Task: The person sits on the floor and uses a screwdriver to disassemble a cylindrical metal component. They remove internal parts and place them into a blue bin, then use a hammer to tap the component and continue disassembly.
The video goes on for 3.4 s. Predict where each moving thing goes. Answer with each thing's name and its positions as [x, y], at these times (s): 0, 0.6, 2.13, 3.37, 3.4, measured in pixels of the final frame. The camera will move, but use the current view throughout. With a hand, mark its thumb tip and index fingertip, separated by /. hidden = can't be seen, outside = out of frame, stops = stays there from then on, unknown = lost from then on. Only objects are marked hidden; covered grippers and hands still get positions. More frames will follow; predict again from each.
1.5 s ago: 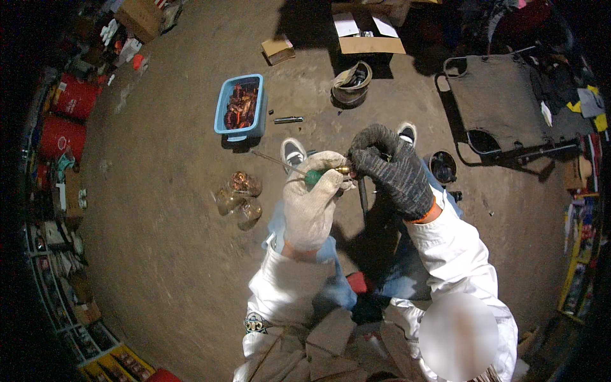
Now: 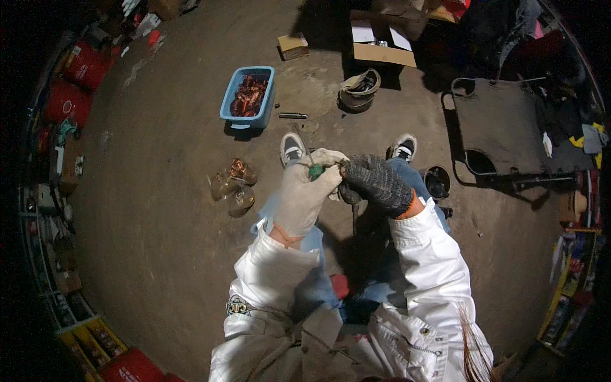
green-handled screwdriver: [314, 172] hidden [309, 194] [316, 183] [313, 184]
small cylindrical metal component: [342, 170] hidden [360, 177] stops
left hand: [341, 168]/[346, 162] [325, 168]/[334, 157] [348, 187]/[349, 169] [348, 177]/[351, 163] [346, 177]/[348, 163]
right hand: [338, 170]/[333, 184] [345, 169]/[340, 153] [342, 194]/[343, 156] [362, 169]/[356, 163] [361, 170]/[354, 164]

